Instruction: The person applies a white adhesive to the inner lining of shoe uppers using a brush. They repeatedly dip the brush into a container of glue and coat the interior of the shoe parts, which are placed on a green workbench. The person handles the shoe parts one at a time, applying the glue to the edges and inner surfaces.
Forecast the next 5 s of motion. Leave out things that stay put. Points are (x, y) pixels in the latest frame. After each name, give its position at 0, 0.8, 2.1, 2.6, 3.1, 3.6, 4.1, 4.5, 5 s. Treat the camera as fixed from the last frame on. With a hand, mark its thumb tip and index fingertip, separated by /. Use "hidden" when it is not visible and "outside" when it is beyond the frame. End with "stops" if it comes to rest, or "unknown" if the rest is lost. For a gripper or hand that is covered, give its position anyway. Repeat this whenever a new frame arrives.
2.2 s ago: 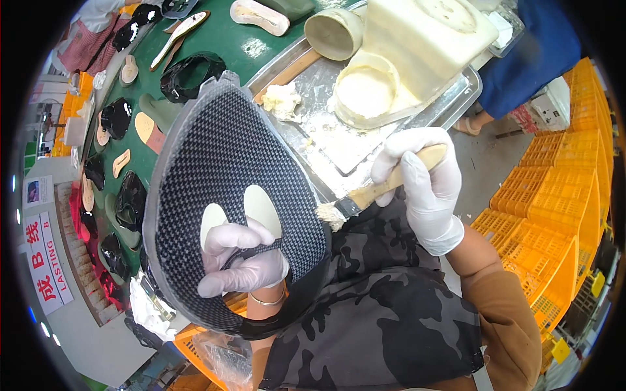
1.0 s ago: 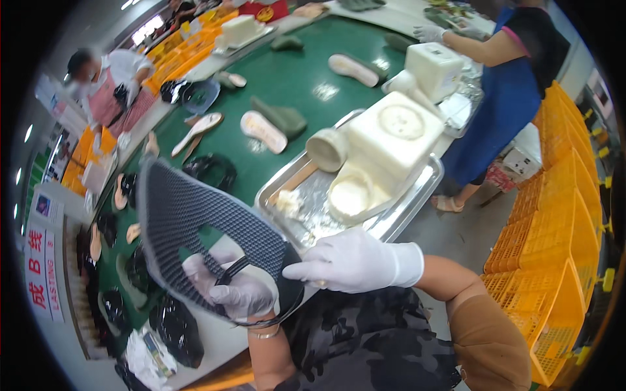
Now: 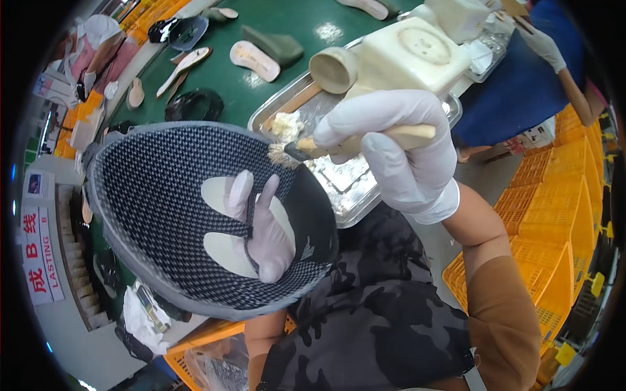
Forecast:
wooden glue brush: (352, 145) (357, 183) (364, 96) (398, 45) (400, 48) (401, 47) (399, 51) (405, 68) (406, 61)
black patent shoe upper: (210, 217) (213, 252) (231, 199) (261, 185) (255, 73) (291, 36) (281, 44) stops
left hand: (263, 278)/(214, 190) (294, 278)/(233, 209) (248, 245)/(221, 187) (223, 184)/(238, 182) (238, 80)/(241, 81) (274, 25)/(267, 26) (259, 39)/(258, 42) (223, 188)/(217, 175) (166, 289)/(153, 277)
right hand: (348, 142)/(342, 115) (342, 172)/(337, 155) (369, 94)/(369, 78) (394, 15)/(390, 26) (400, 27)/(394, 33) (400, 34)/(395, 39) (397, 34)/(391, 38) (408, 30)/(401, 32) (413, 25)/(404, 28)

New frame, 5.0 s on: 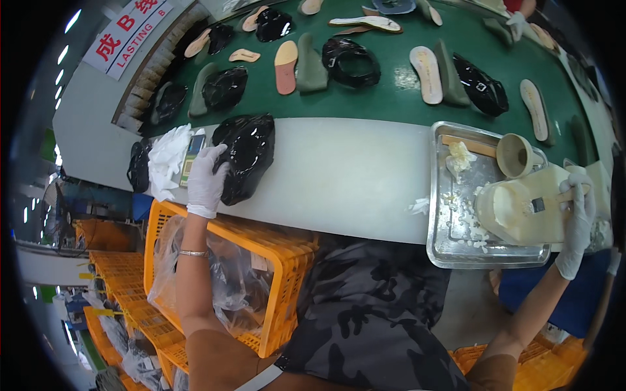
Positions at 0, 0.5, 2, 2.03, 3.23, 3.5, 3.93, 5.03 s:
wooden glue brush: (554, 199) (552, 201) (536, 226) (537, 227) (528, 248) (512, 262) (531, 266) (517, 259)
black patent shoe upper: (245, 154) (223, 160) (444, 250) (445, 251) (433, 247) (426, 230) (436, 220) (449, 189)
left hand: (224, 167)/(223, 147) (192, 177)/(196, 158) (426, 240)/(443, 245) (427, 241)/(443, 246) (409, 235)/(431, 234) (400, 217)/(424, 213) (401, 225)/(416, 201) (412, 215)/(415, 167)
right hand: (576, 183)/(570, 179) (576, 184)/(569, 180) (549, 232)/(546, 217) (550, 234)/(547, 217) (535, 253)/(535, 237) (524, 280)/(521, 263) (553, 297)/(551, 269) (539, 266)/(541, 254)

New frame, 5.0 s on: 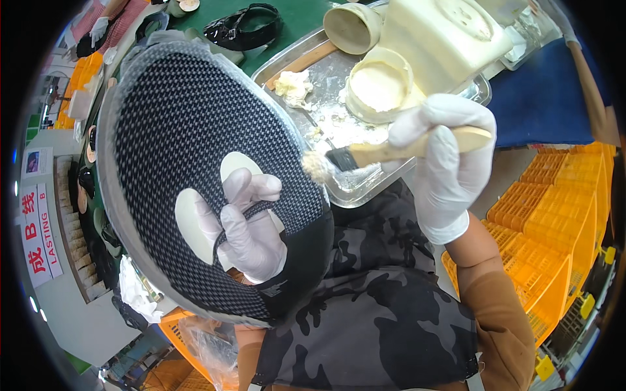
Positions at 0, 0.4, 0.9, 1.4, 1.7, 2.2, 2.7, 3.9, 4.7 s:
wooden glue brush: (393, 151) (379, 168) (388, 192) (379, 206) (375, 215) (370, 181) (328, 128) (477, 35) (480, 46)
black patent shoe upper: (215, 181) (215, 222) (194, 260) (190, 267) (194, 257) (202, 219) (204, 218) outside outside
left hand: (229, 221)/(190, 187) (251, 245)/(216, 247) (232, 265)/(195, 280) (213, 272)/(178, 286) (213, 268)/(178, 266) (220, 251)/(184, 234) (214, 256)/(173, 237) outside outside
right hand: (436, 132)/(430, 111) (386, 151)/(388, 125) (408, 171)/(380, 127) (360, 228)/(365, 180) (370, 226)/(371, 187) (367, 180)/(368, 148) (312, 129)/(323, 108) (475, 26)/(471, 23) (475, 56)/(468, 37)

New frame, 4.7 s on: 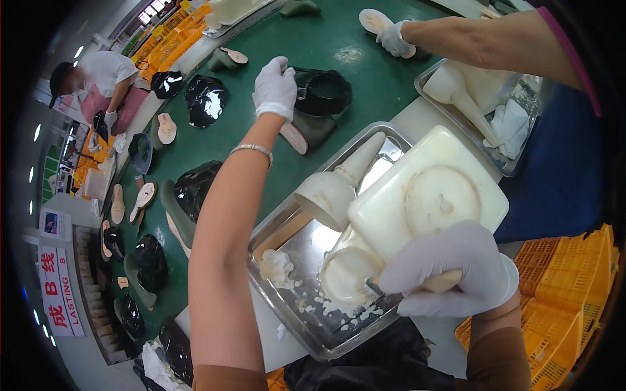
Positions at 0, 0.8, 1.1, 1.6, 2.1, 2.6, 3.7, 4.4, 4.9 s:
wooden glue brush: (411, 284) (415, 236) (421, 222) (421, 218) (362, 299) (380, 321) (325, 363) (378, 340) (374, 368)
black patent shoe upper: (315, 92) (289, 133) stops
black patent shoe upper: (176, 352) (165, 374) (163, 379) outside outside (300, 385) (321, 382) (283, 372) (267, 369)
left hand: (289, 69)/(283, 61) (170, 357)/(159, 346) (180, 364)/(168, 355) outside (208, 364)/(221, 369) (263, 345)/(302, 360) (297, 359)/(327, 371) (239, 347)/(261, 358) (227, 361)/(248, 359)
right hand: (394, 307)/(393, 279) (435, 206)/(427, 195) (440, 186)/(431, 180) (443, 175)/(430, 174) (369, 304)/(360, 300) (399, 324)/(388, 308) (314, 369)/(309, 359) (399, 341)/(396, 324) (410, 370)/(398, 353)

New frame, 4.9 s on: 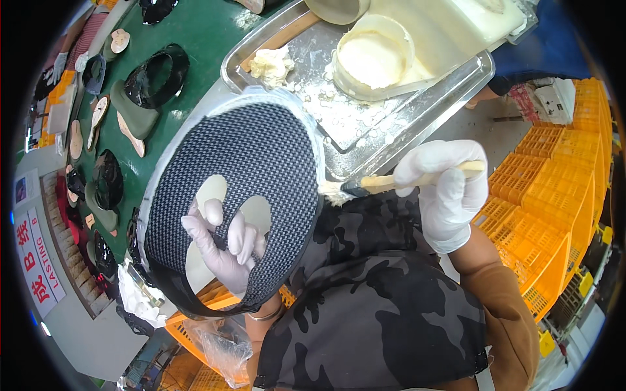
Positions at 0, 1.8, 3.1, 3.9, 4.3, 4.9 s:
wooden glue brush: (401, 181) (375, 171) (410, 101) (364, 147) (396, 152) (387, 78)
black patent shoe upper: (233, 203) (233, 173) (139, 232) (184, 265) (178, 261) (168, 218)
left hand: (182, 225)/(209, 211) (216, 238)/(200, 220) (187, 258)/(167, 160) (230, 282)/(175, 205) (221, 279)/(180, 191) (204, 255)/(206, 145)
right hand: (458, 173)/(432, 153) (391, 146)/(373, 121) (377, 137)/(379, 85) (344, 193)/(340, 143) (398, 154)/(386, 120) (383, 79)/(395, 54)

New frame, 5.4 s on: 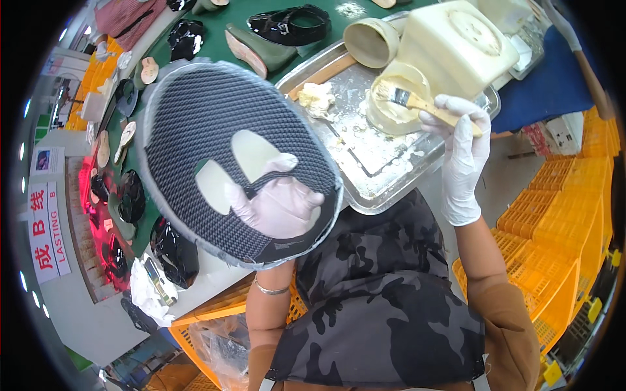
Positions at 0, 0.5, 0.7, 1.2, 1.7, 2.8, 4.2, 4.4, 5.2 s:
wooden glue brush: (428, 108) (424, 123) stops
black patent shoe upper: (240, 164) (263, 153) (268, 151) (282, 153) outside outside stops
left hand: (221, 192)/(268, 153) (240, 180)/(287, 156) (248, 180)/(304, 159) (306, 185)/(321, 164) (270, 102)/(266, 95) (279, 102)/(281, 99) (274, 106)/(275, 97) stops
right hand: (464, 117)/(457, 104) (477, 166)/(477, 151) (378, 202)/(356, 206) (368, 182)/(333, 202) outside outside (373, 4)/(378, 4) stops

